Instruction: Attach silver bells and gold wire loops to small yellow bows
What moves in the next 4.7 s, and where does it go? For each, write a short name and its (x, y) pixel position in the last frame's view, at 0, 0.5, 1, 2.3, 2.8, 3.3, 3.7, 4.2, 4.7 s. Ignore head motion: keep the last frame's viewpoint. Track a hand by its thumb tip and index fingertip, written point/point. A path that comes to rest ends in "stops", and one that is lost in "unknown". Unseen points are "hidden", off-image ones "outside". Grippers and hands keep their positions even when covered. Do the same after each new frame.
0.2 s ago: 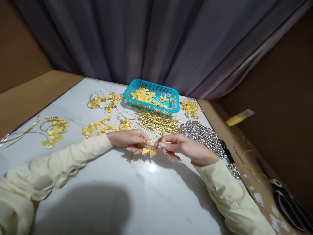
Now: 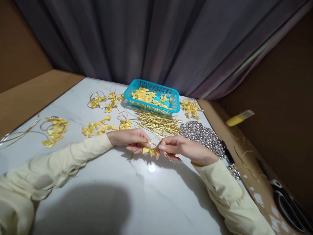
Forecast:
yellow bow with silver bell and gold loop: (150, 151) (150, 152) (148, 154) (146, 157) (146, 157) (148, 157) (152, 155) (152, 160) (151, 159)
needle with gold thread: (166, 154) (170, 146) (208, 116) (251, 113) (225, 120) (204, 126) (168, 152) (164, 166) (161, 164)
left hand: (153, 146)/(144, 151) (153, 147)/(141, 150) (152, 150)/(141, 153) (150, 154)/(141, 157) (150, 153)/(142, 156) (152, 153)/(142, 156) (156, 150)/(144, 154) (155, 152)/(147, 161) (153, 155)/(147, 159)
right hand: (159, 147)/(159, 157) (164, 136)/(164, 146) (208, 109)/(211, 121) (255, 104)/(258, 115) unknown

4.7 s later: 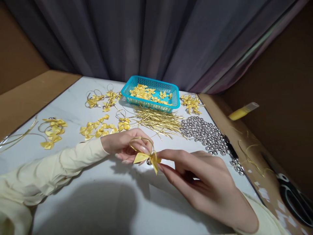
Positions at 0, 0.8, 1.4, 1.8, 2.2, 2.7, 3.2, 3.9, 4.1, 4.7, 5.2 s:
yellow bow with silver bell and gold loop: (149, 158) (151, 158) (154, 148) (151, 145) (151, 155) (147, 161) (148, 161) (152, 158) (153, 160) (156, 161) (157, 163)
needle with gold thread: (159, 163) (163, 160) (172, 159) (180, 156) (183, 147) (185, 138) (185, 139) (178, 135) (162, 157) stops
left hand: (151, 153)/(145, 158) (155, 151)/(145, 160) (157, 142)/(144, 149) (155, 140)/(141, 145) (157, 151)/(140, 156) (151, 158)/(139, 161) (152, 158)/(138, 161) (143, 158)/(143, 164) (144, 159)/(143, 168) (148, 162)/(144, 168) (151, 165)/(145, 172)
right hand: (168, 168)/(158, 163) (173, 163)/(162, 161) (158, 168)/(159, 158) (177, 153)/(184, 162) (181, 142)/(189, 153) (184, 135)/(190, 144) (185, 136)/(192, 144) (181, 140)/(175, 136) (167, 158)/(159, 157) (165, 158)/(160, 161) (166, 160)/(162, 163)

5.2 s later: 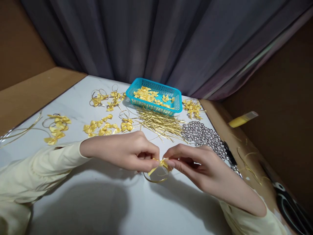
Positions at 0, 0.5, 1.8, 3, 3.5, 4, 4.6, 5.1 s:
yellow bow with silver bell and gold loop: (161, 164) (161, 164) (162, 169) (157, 159) (159, 160) (165, 167) (166, 170) (165, 172)
needle with gold thread: (166, 161) (171, 164) (198, 140) (188, 147) (183, 150) (184, 161) (181, 162) (176, 163)
left hand: (156, 166)/(150, 172) (153, 164)/(149, 171) (143, 173)/(137, 184) (155, 156)/(148, 165) (161, 154)/(149, 161) (162, 167)/(152, 175) (155, 172)/(151, 181) (155, 173)/(150, 182)
right hand: (170, 161)/(166, 165) (176, 165)/(175, 171) (203, 139)/(196, 131) (189, 151)/(195, 143) (184, 151)/(187, 144) (191, 153)/(193, 145) (185, 154)/(190, 149) (180, 152)/(183, 149)

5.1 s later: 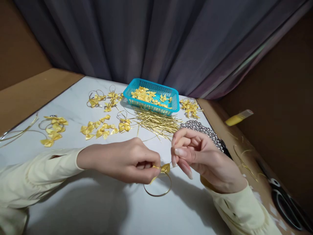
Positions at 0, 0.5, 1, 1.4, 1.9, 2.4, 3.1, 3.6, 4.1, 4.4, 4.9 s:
yellow bow with silver bell and gold loop: (162, 170) (161, 172) (162, 171) (161, 173) (156, 179) (156, 177) (158, 173) (158, 174) (156, 174) (155, 177) (155, 181)
needle with gold thread: (172, 161) (165, 164) (166, 162) (163, 163) (161, 178) (162, 170) (178, 146) (191, 123) (164, 165) (161, 176) (161, 177)
left hand: (152, 172)/(147, 181) (152, 171)/(147, 181) (154, 173)/(149, 181) (155, 174)/(148, 182) (156, 176)/(148, 180) (159, 174)/(147, 177) (158, 169)/(149, 174) (152, 175)/(147, 184) (148, 173)/(146, 181) (146, 175)/(145, 184) (148, 180)/(143, 187)
right hand: (175, 151)/(178, 147) (168, 156)/(170, 154) (167, 160)/(168, 150) (163, 168)/(166, 157) (167, 181)/(162, 187) (169, 171)/(163, 174) (182, 146)/(186, 141) (193, 125)/(194, 120) (173, 179)/(166, 169) (164, 178)/(163, 184) (170, 173)/(164, 185)

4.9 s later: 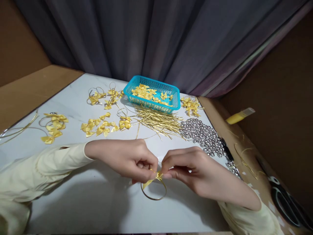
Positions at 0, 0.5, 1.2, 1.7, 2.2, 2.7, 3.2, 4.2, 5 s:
needle with gold thread: (162, 174) (161, 176) (161, 173) (163, 172) (164, 173) (161, 173) (161, 177) (165, 173) (159, 168)
left hand: (149, 177)/(144, 184) (150, 178)/(145, 185) (147, 176)/(144, 183) (146, 175)/(144, 182) (147, 175)/(145, 182) (149, 175)/(145, 182) (155, 177)/(145, 182) (157, 176)/(146, 183) (154, 181)/(142, 183)
right hand: (171, 170)/(164, 182) (168, 175)/(160, 185) (168, 176)/(158, 182) (169, 174)/(161, 179) (168, 175)/(163, 180) (168, 174)/(161, 180) (170, 179)/(163, 184) (171, 174)/(166, 181) (167, 170)/(160, 175)

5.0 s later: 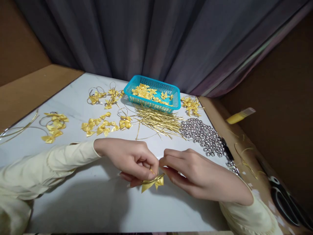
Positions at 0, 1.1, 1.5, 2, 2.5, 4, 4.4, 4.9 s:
yellow bow with silver bell and gold loop: (154, 181) (157, 168) (157, 168) (158, 168) (155, 169) (154, 177) (152, 179) (158, 173)
needle with gold thread: (159, 167) (167, 169) (161, 169) (165, 169) hidden (158, 166) (158, 174) (164, 171)
left hand: (155, 181)/(143, 183) (151, 168)/(147, 176) (154, 170)/(148, 176) (151, 169)/(148, 176) (153, 169)/(144, 175) (144, 174)/(143, 183) (150, 176)/(143, 184) (155, 183)/(143, 177)
right hand: (168, 170)/(161, 175) (166, 174)/(170, 176) (166, 172)/(168, 183) (169, 172)/(168, 181) (172, 161)/(161, 155) (167, 165)/(158, 172) (155, 187)/(154, 186) (163, 180)/(160, 182)

